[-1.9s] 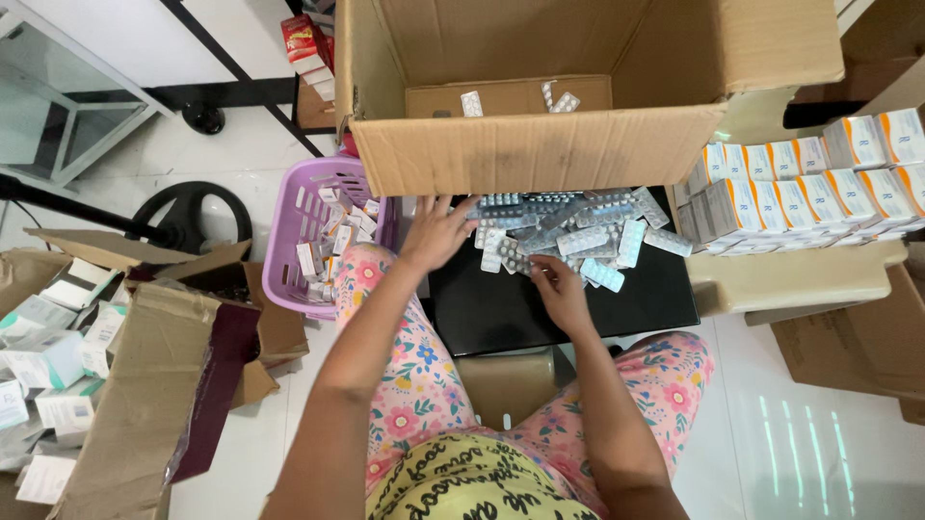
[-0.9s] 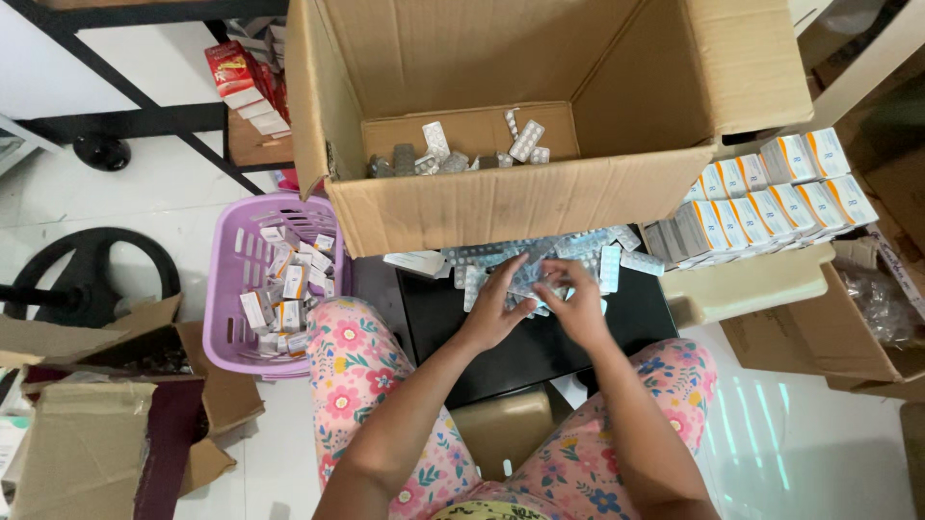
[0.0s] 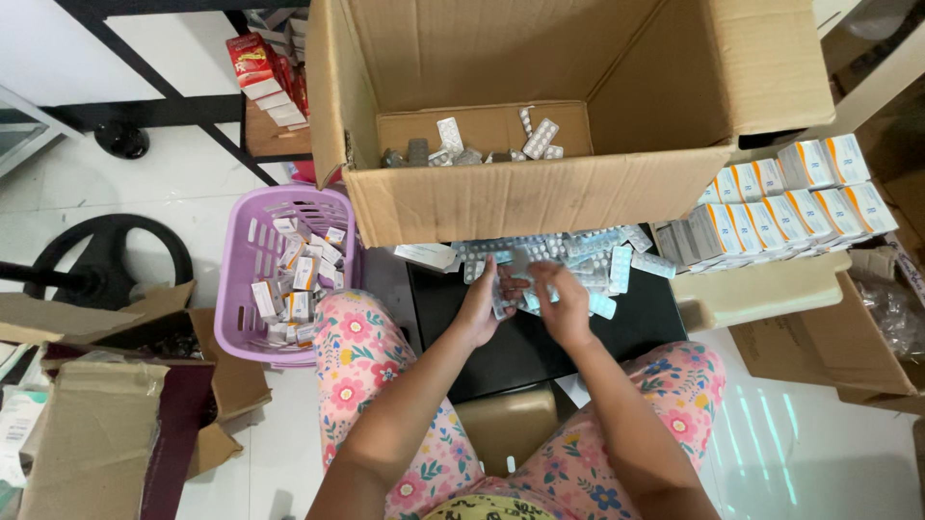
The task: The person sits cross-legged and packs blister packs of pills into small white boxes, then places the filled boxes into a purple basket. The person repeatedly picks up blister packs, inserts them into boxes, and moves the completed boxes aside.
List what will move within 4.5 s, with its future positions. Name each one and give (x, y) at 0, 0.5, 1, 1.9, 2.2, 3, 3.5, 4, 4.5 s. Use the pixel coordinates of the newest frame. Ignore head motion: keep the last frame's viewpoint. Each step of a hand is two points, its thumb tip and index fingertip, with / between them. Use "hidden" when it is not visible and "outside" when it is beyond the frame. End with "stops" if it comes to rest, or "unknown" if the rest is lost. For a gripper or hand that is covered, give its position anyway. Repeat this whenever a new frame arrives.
stack of silver-blue blister packs: (503, 289) (483, 277) (497, 269) (495, 277) (516, 288) (507, 289) (485, 277) (488, 270) (491, 271)
left hand: (491, 262)/(513, 273) (483, 257)/(490, 247) (507, 263)/(500, 255) (506, 262)/(509, 267) (528, 283)/(529, 279) (505, 263)/(521, 269) (494, 257)/(496, 248) (498, 252)/(505, 256) (505, 259)/(502, 255)
right hand: (537, 279)/(533, 271) (537, 285)/(537, 264) (530, 280)/(533, 276) (550, 270)/(551, 265) (550, 279)/(544, 268) (546, 285)/(550, 287) (563, 257)/(562, 248) (572, 240)/(572, 234) (569, 264)/(566, 265)

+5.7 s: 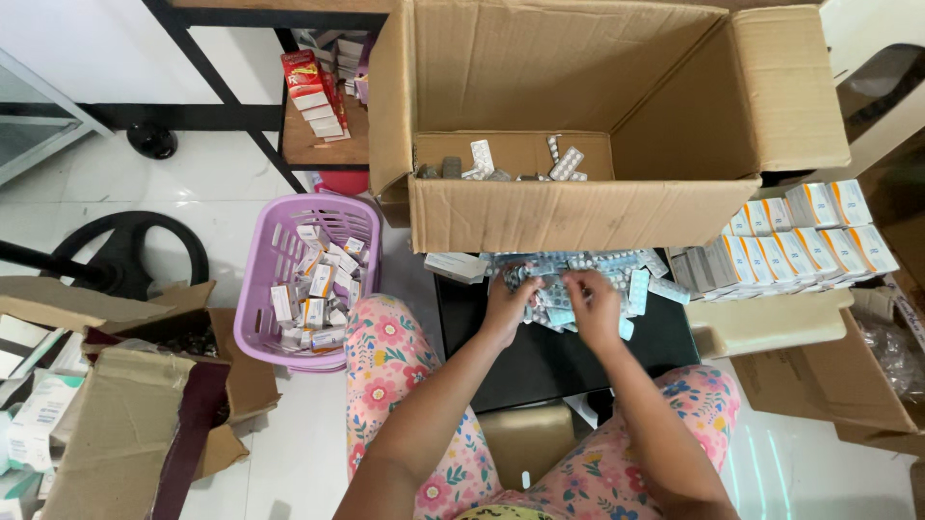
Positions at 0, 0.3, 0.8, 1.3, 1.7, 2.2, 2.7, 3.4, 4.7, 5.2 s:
stack of silver-blue blister packs: (520, 280) (519, 281) (532, 294) (536, 309) (538, 323) (534, 316) (523, 299) (531, 300) (538, 300) (550, 318)
left hand: (537, 280)/(531, 267) (531, 276)/(531, 266) (539, 281)/(542, 275) (549, 308)/(551, 306) (548, 309)/(554, 310) (549, 316)/(552, 312) (540, 302)/(536, 287) (549, 303)/(550, 294) (551, 301)/(554, 291) (562, 323)/(567, 316)
right hand: (569, 282)/(567, 280) (583, 253)/(585, 248) (564, 295)/(561, 288) (538, 355)/(556, 286) (525, 357)/(539, 288) (546, 353)/(559, 278) (579, 286)/(582, 280) (583, 283)/(587, 276) (564, 297)/(561, 294) (542, 358)/(555, 284)

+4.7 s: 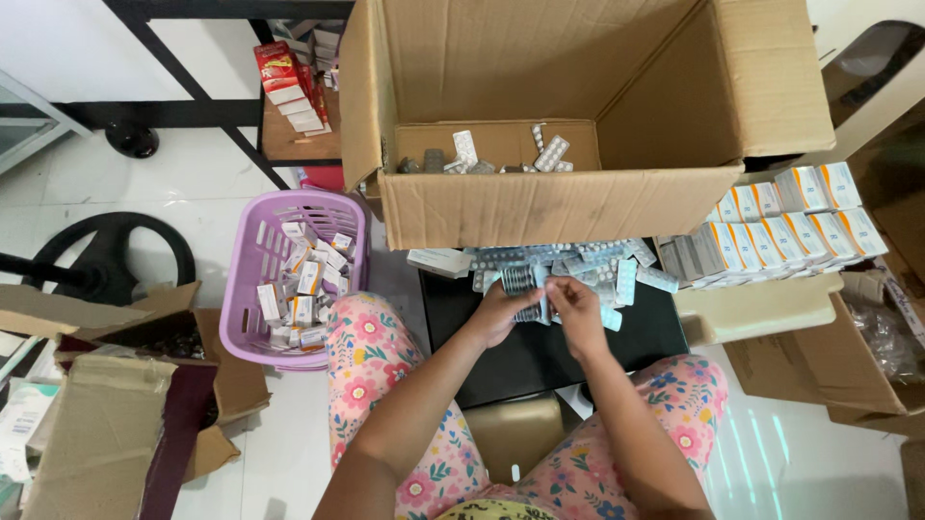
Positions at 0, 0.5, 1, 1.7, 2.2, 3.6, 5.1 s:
stack of silver-blue blister packs: (525, 290) (536, 309) (542, 318) (531, 281) (534, 283) (535, 279) (525, 284)
left hand: (538, 291)/(540, 280) (549, 313)/(555, 305) (549, 308)/(554, 305) (548, 277)/(537, 264) (552, 279)/(543, 269) (550, 276)/(544, 267) (541, 280)/(537, 274)
right hand: (552, 286)/(549, 284) (529, 349)/(541, 274) (528, 349)/(543, 273) (545, 295)/(546, 278) stops

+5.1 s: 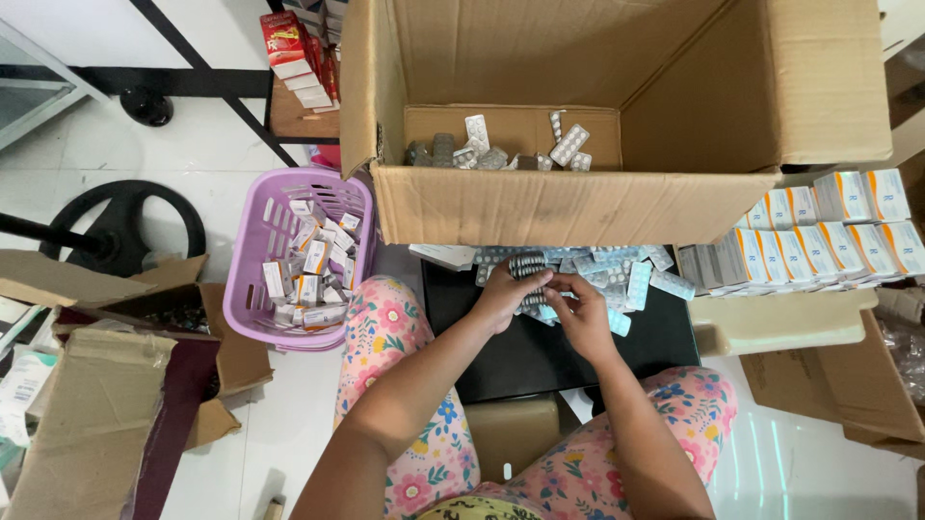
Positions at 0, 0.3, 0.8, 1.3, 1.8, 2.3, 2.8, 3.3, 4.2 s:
stack of silver-blue blister packs: (529, 277) (528, 278) (532, 278) (535, 278) (528, 282) (556, 262) (549, 274) (519, 294) (514, 303)
small white box with orange stripe: (442, 254) (442, 254) (442, 254) (442, 254) (442, 254) (442, 254) (453, 253) (476, 305) (510, 310)
left hand: (546, 274)/(543, 267) (545, 275)/(543, 267) (547, 277)/(542, 266) (547, 276)/(543, 264) (547, 274)/(544, 269) (567, 264)/(558, 249) (441, 260)/(445, 229) (478, 298)/(467, 270) (501, 299)/(498, 279)
right hand: (546, 293)/(547, 279) (553, 290)/(550, 278) (547, 295)/(553, 278) (539, 301)/(553, 278) (519, 321)/(545, 284) (562, 284)/(573, 264) (563, 292)/(544, 279) (539, 308)/(517, 283) (518, 310)/(512, 291)

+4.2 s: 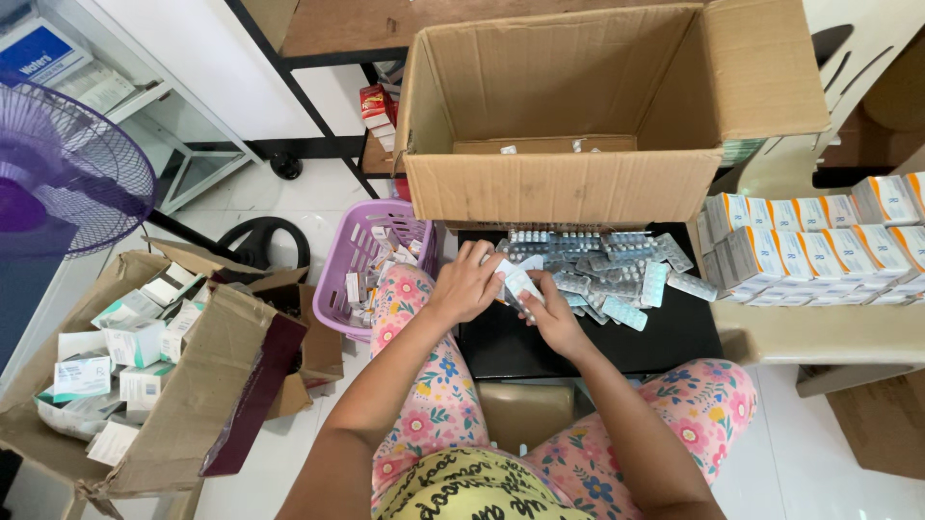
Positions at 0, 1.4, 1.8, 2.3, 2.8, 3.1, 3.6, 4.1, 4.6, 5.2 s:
small white box with orange stripe: (499, 272) (521, 274) (525, 292) (525, 283) (528, 288) (528, 287) (528, 284) (529, 286) (578, 279) (872, 218)
left hand: (502, 274)/(502, 260) (519, 265)/(517, 254) (525, 292)/(527, 283) (512, 270)/(520, 273) (537, 294)/(528, 265) (540, 303)/(534, 267) (540, 303)/(522, 259) (543, 306)/(526, 268) (577, 301)/(577, 264) (844, 223)/(886, 204)
right hand: (524, 294)/(522, 281) (538, 281)/(541, 266) (541, 288)/(548, 272) (548, 300)/(558, 265) (553, 282)/(570, 249) (551, 284)/(558, 269) (557, 284)/(555, 270) (550, 290)/(551, 281) (583, 292)/(594, 284) (863, 331)/(880, 335)

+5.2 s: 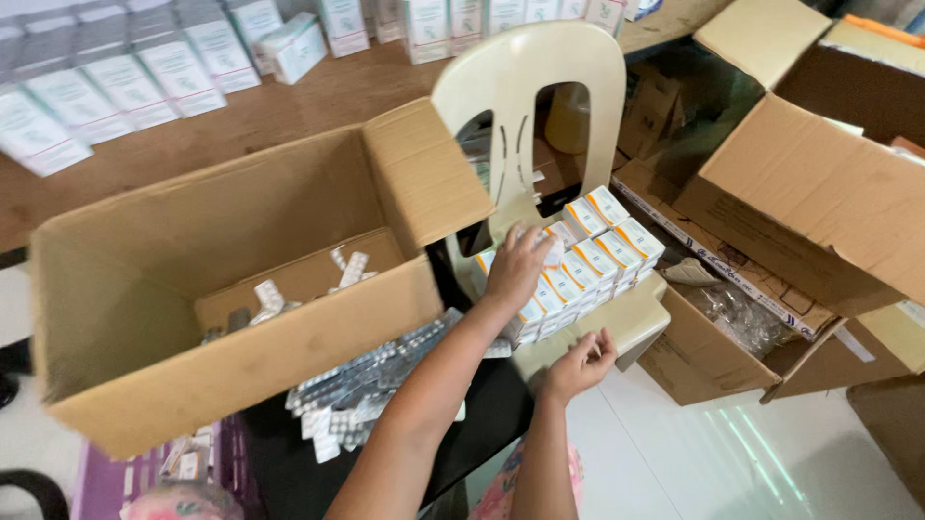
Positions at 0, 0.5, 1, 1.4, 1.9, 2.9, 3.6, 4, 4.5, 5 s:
small white box with orange stripe: (549, 250) (570, 236) (541, 245) hidden hidden hidden hidden hidden hidden hidden
small white box with orange stripe: hidden hidden hidden hidden hidden hidden hidden (198, 473) outside (308, 475)
left hand: (539, 256)/(554, 234) (554, 242)/(577, 218) (582, 283)/(595, 242) (298, 470)/(291, 425) outside (218, 466)/(223, 461) (220, 473)/(221, 463) (202, 479)/(203, 469) outside (310, 516)/(266, 465)
right hand: (591, 331)/(603, 327) (579, 331)/(590, 327) (572, 333)/(582, 326) (535, 353)/(536, 346) outside (77, 477)/(70, 464) (64, 497)/(53, 489) (87, 487)/(79, 480) outside (342, 461)/(319, 446)

